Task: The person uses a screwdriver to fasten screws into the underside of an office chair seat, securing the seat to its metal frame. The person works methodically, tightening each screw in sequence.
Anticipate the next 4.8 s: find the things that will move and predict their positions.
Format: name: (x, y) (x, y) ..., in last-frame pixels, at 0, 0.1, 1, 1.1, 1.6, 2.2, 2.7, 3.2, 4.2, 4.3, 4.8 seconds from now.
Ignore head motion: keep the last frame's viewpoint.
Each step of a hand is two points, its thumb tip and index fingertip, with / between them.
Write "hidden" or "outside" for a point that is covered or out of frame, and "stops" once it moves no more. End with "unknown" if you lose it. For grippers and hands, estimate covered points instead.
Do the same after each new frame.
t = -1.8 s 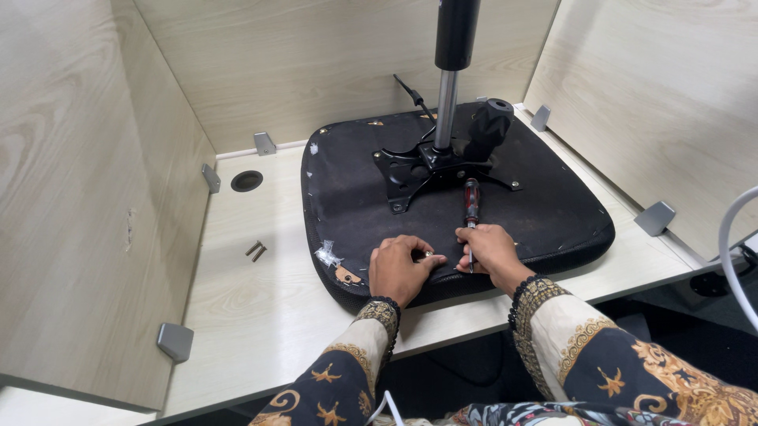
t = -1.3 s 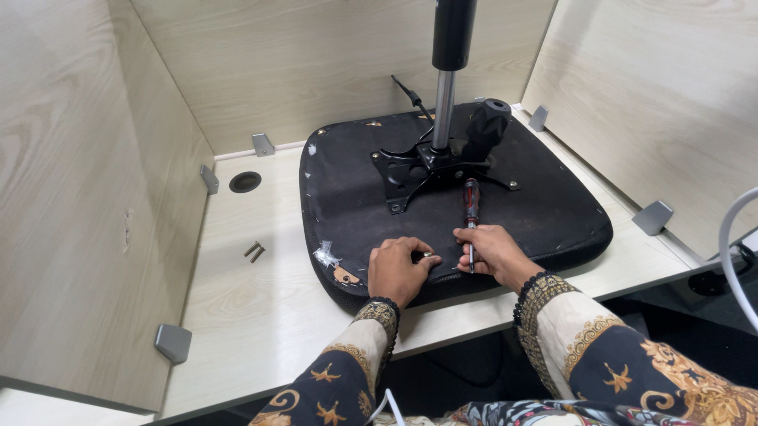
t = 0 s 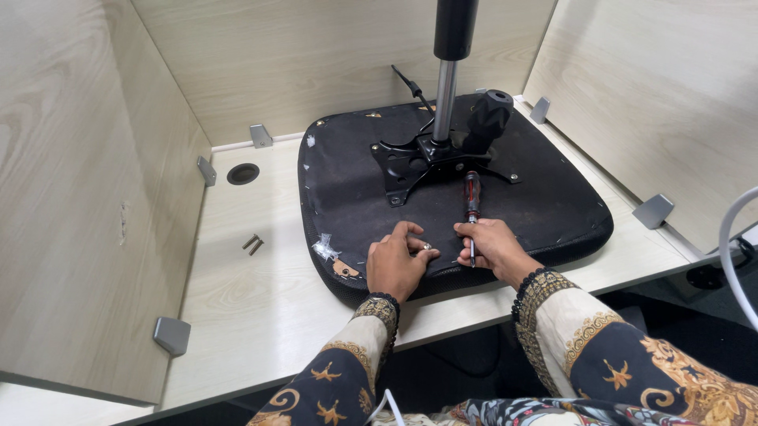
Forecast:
left hand: (435, 251)/(420, 234) (438, 256)/(416, 236) (436, 257)/(415, 233) (440, 255)/(420, 220) (434, 250)/(425, 219) (440, 257)/(409, 226) (444, 255)/(412, 211) (435, 252)/(432, 243) (439, 253)/(428, 252) (440, 256)/(422, 257) (439, 259)/(424, 249)

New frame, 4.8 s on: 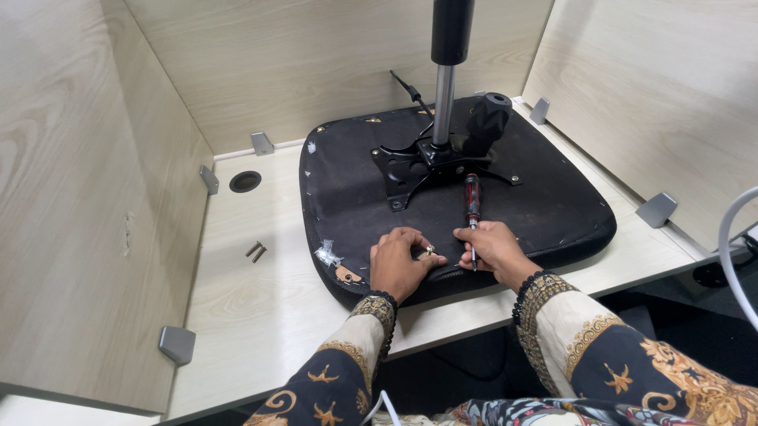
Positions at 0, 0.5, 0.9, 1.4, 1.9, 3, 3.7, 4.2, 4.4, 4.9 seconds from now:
red and black screwdriver: (474, 217) (473, 216) (476, 213) (343, 221) (274, 253) (277, 247) (462, 192) (532, 176) (527, 174) (520, 184)
long silver screw: (430, 250) (430, 248) (408, 231) (299, 244) (226, 281) (236, 268) stops
left hand: (441, 261)/(425, 252) (440, 254)/(433, 245) (424, 231)/(419, 238) (304, 248)/(301, 237) (237, 282)/(236, 277) (250, 272)/(232, 260) (425, 226)/(419, 208) (496, 254)/(481, 242) stops
right hand: (458, 232)/(463, 238) (456, 232)/(461, 239) (464, 215)/(462, 237) (337, 236)/(343, 263) (272, 265)/(279, 278) (274, 255)/(277, 277) (453, 210)/(441, 221) (509, 198)/(512, 206) (503, 199)/(509, 204) (496, 212)/(502, 214)

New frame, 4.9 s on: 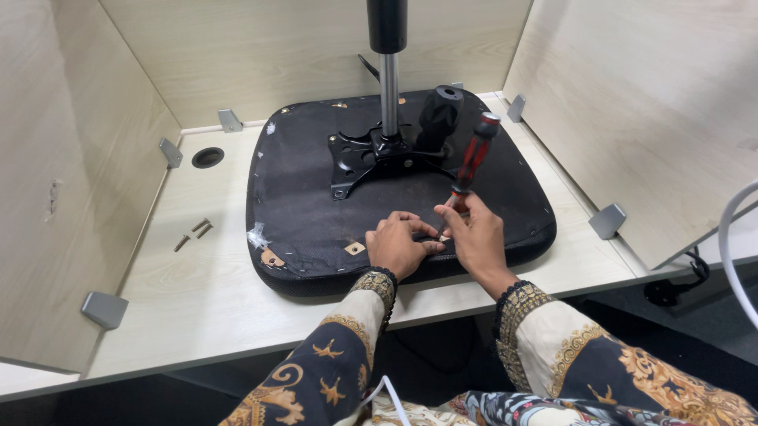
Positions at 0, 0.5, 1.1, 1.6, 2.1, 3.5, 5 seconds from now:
silver screw: (443, 237) (448, 237) hidden hidden (458, 235) hidden (459, 234)
left hand: (444, 248)/(433, 237) (446, 240)/(433, 239) (449, 239)/(437, 237) (443, 229)/(444, 212) (448, 230)/(446, 229) (449, 234)/(444, 230) (449, 242)/(440, 239)
right hand: (439, 207)/(446, 210) (436, 208)/(443, 210) (442, 207)/(453, 198) (441, 209)/(451, 196) (456, 119)/(448, 138) (461, 110)/(452, 138) (459, 129)/(439, 140)

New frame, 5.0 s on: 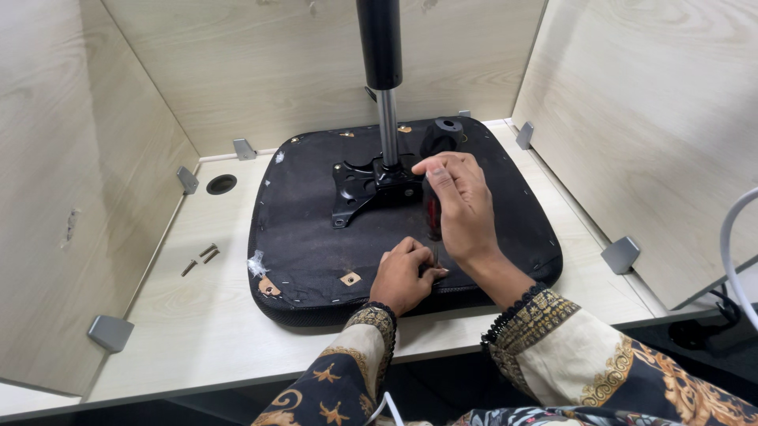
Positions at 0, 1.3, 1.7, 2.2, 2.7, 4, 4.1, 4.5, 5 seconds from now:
red and black screwdriver: (435, 220) (446, 209) (447, 209) (450, 211) (448, 218) (443, 209) stops
left hand: (441, 273)/(432, 269) (443, 268)/(440, 266) (448, 272)/(432, 271) (453, 269)/(432, 268) (449, 272)/(434, 273) (451, 269)/(436, 266) (446, 263)/(447, 253) (447, 268)/(437, 266) (444, 274)/(440, 263)
right hand: (435, 166)/(420, 174) (428, 169)/(428, 146) (446, 161)/(447, 164) (438, 170)/(433, 163) (420, 174)/(428, 163) (451, 168)/(437, 145) (442, 166)/(434, 150) (446, 160)/(436, 156) (445, 160)/(439, 149)

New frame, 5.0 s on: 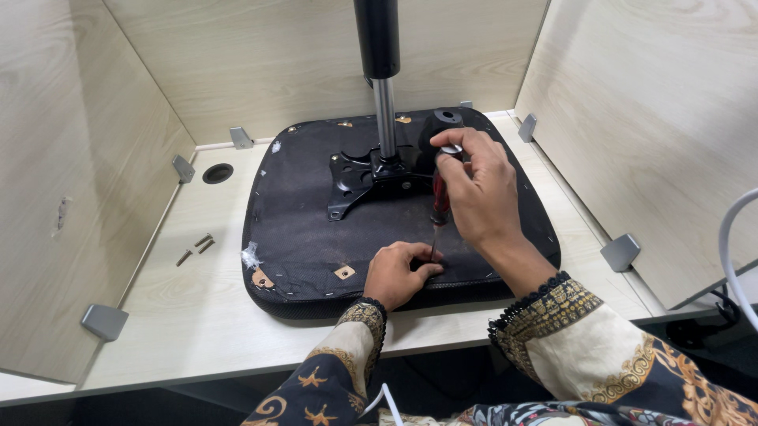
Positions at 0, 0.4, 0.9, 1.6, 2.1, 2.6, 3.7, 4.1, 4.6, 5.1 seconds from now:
red and black screwdriver: (441, 206) (438, 203) (439, 208) (442, 205) (456, 207) (489, 208) (453, 221) stops
right hand: (440, 153)/(435, 142) (442, 154)/(434, 136) (419, 167)/(437, 149) (424, 173)/(453, 148) (440, 184)/(466, 158) (472, 195)/(478, 205) (466, 230)/(464, 216) (442, 240)/(455, 223) (442, 245)/(448, 228) (437, 248)/(445, 228)

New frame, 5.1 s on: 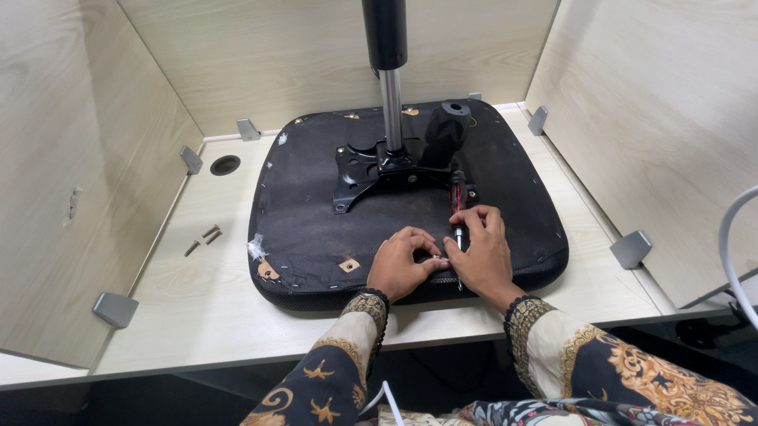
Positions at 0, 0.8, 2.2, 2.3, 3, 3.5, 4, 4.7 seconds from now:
left hand: (446, 265)/(435, 257) (445, 263)/(437, 256) (447, 262)/(428, 259) (450, 269)/(430, 248) (436, 263)/(420, 238) (440, 268)/(428, 233) (437, 267)/(431, 237) (446, 285)/(415, 202)
right hand: (446, 242)/(455, 223) (441, 244)/(446, 240) (441, 247)/(452, 241) (436, 249)/(453, 237) (427, 260)/(449, 254) (430, 259)/(441, 245) (436, 259)/(439, 249) (443, 262)/(427, 259)

